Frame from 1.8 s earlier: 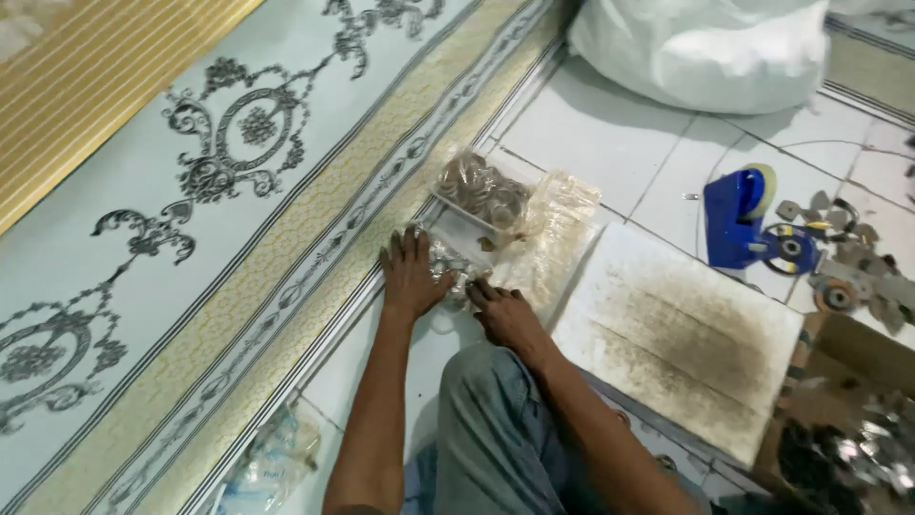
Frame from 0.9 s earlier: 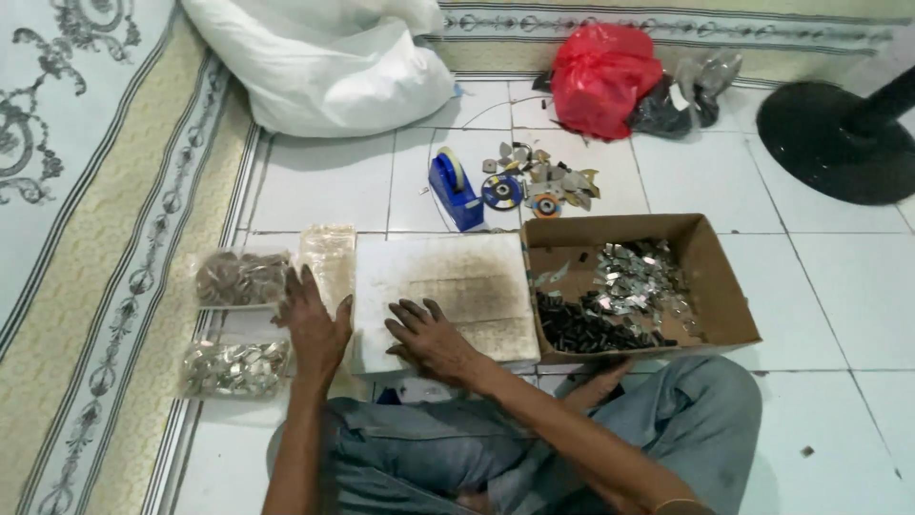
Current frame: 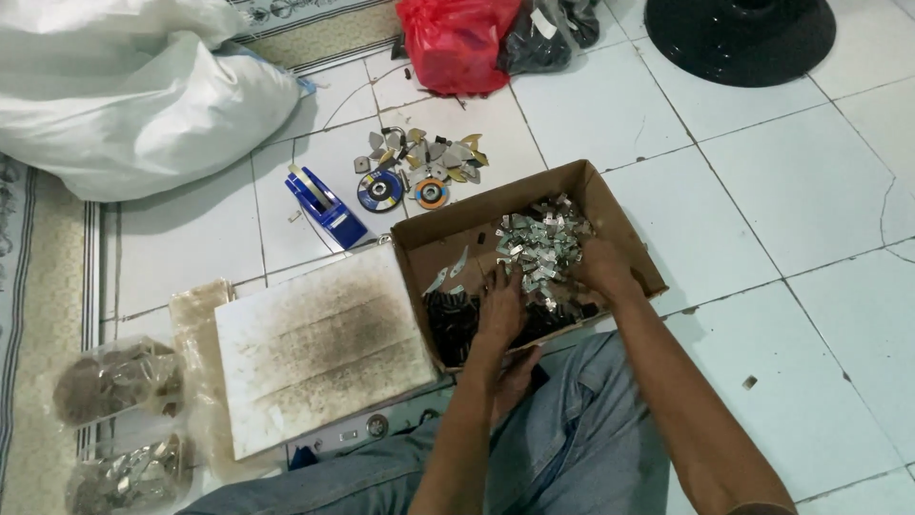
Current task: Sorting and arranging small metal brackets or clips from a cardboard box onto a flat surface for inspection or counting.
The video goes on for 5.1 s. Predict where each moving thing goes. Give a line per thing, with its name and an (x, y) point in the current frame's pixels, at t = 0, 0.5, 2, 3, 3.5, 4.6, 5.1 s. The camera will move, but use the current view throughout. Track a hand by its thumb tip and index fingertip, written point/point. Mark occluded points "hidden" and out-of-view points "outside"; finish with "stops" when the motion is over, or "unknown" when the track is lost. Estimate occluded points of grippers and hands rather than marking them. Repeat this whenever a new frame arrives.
handful of silver metal clips: (543, 250) (540, 241) (542, 227) (544, 233) (334, 328) (304, 336) (301, 332)
left hand: (522, 309)/(516, 265) (518, 261)/(503, 235) (530, 213)/(531, 205) (526, 237)/(520, 215) (291, 360)/(281, 343) (250, 391)/(253, 363) (218, 379)/(219, 356)
right hand: (569, 269)/(582, 254) (579, 231)/(584, 235) (552, 207)/(554, 220) (550, 224)/(539, 214) (312, 320)/(321, 310) (295, 406)/(257, 368) (284, 377)/(261, 360)

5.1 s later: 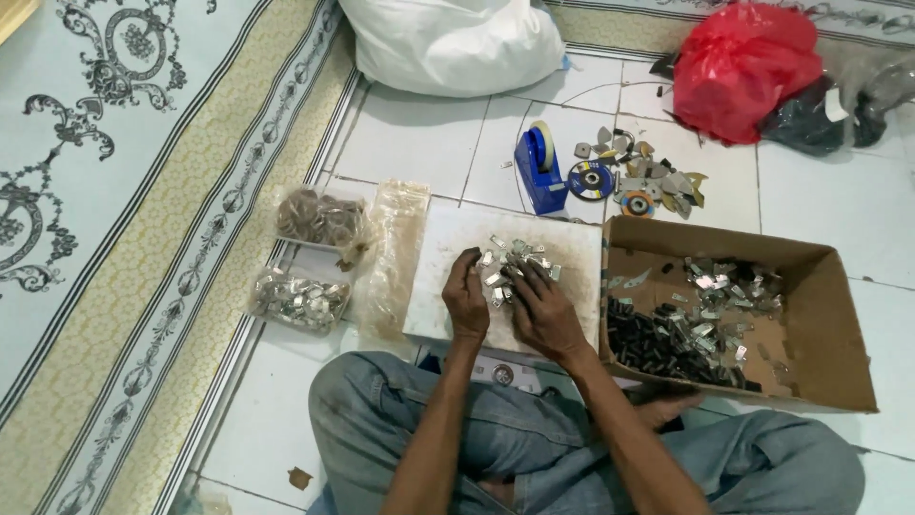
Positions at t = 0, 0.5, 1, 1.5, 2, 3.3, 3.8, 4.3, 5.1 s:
left hand: (473, 270)/(481, 252) (516, 275)/(496, 251) (538, 273)/(522, 250) (688, 366)/(705, 342) (689, 374)/(697, 341) (687, 362)/(691, 340) stops
right hand: (513, 297)/(506, 274) (544, 285)/(537, 272) (579, 282)/(577, 272) (744, 320)/(751, 323) (721, 326)/(719, 313) (709, 328)/(715, 316) (722, 309)/(732, 308) (730, 333)/(737, 333) (705, 342)/(703, 330)

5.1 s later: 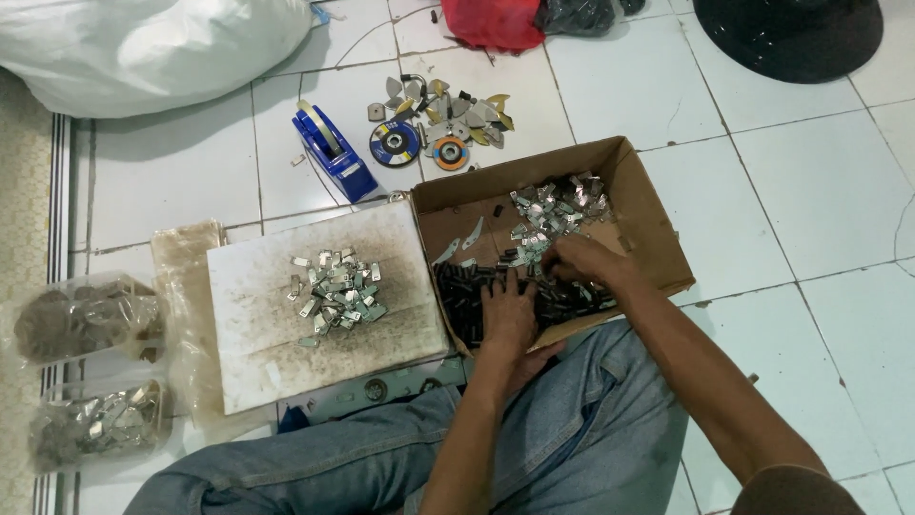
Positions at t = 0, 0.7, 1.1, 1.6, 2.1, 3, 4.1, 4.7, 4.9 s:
right hand: (548, 278)/(545, 266) (574, 282)/(585, 264) (571, 268)/(587, 265) (584, 282)/(598, 270) (586, 238)/(604, 248) (565, 263)/(574, 256) (567, 261)/(576, 255) (561, 263)/(553, 240) (574, 255)/(574, 244)

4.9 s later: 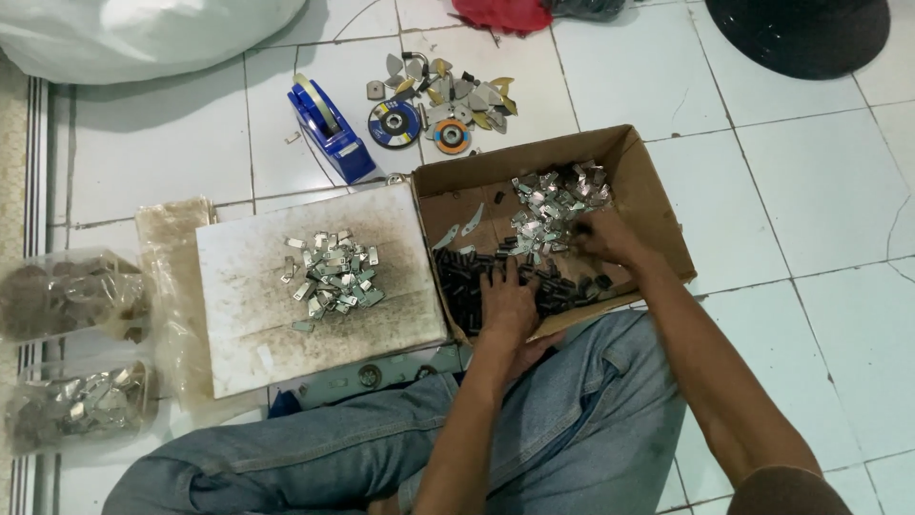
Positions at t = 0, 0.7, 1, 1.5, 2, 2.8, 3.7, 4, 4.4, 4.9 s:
right hand: (576, 249)/(576, 238) (609, 266)/(616, 254) (564, 254)/(576, 245) (564, 256)/(564, 247) (551, 254)/(560, 242) (535, 240)/(534, 230) (513, 233)/(498, 218) (503, 242)/(476, 220) (499, 236)/(490, 210) (477, 241)/(471, 230)

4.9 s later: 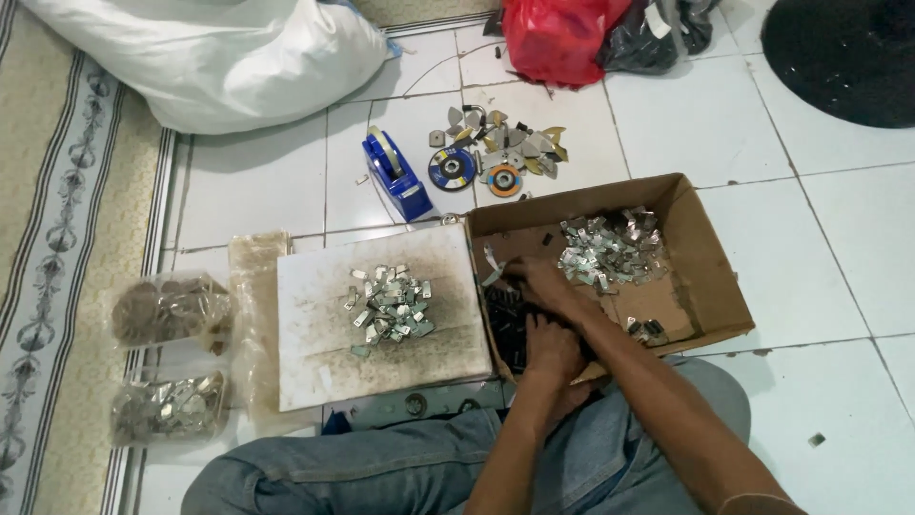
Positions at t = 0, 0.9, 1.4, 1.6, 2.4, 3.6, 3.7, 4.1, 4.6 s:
left hand: (577, 346)/(571, 336) (578, 350)/(568, 347) (582, 355)/(583, 327) (582, 352)/(583, 324) (579, 344)/(585, 324) (564, 337)/(554, 301) (562, 334)/(554, 300) (560, 332)/(555, 300) (558, 326)/(556, 302)
right hand: (517, 281)/(511, 270) (519, 277)/(518, 269) (579, 255)/(576, 231) (594, 252)/(592, 234) (556, 253)/(548, 243) (607, 295)/(621, 289) (601, 294)/(614, 283) (605, 291)/(602, 283) (587, 307)/(587, 300)

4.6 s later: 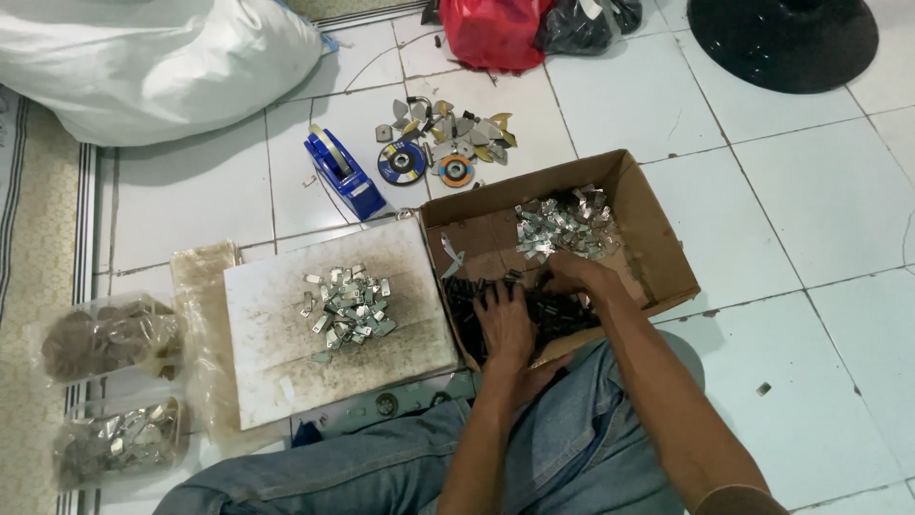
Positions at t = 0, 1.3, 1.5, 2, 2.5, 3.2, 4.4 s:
handful of silver metal clips: (563, 225) (576, 223) (580, 216) (585, 203) (604, 198) (617, 200) (573, 218)
left hand: (521, 311)/(517, 287) (540, 221)/(532, 224) (547, 220)/(540, 225) (557, 201)/(545, 212) (591, 199)/(577, 200) (564, 199)/(564, 196) (551, 207)/(551, 208)
right hand: (549, 290)/(549, 283) (602, 222)/(611, 222) (591, 216)/(605, 212) (581, 201)/(584, 206) (591, 201)/(590, 205) (640, 200)/(623, 198) (592, 203)/(583, 197)

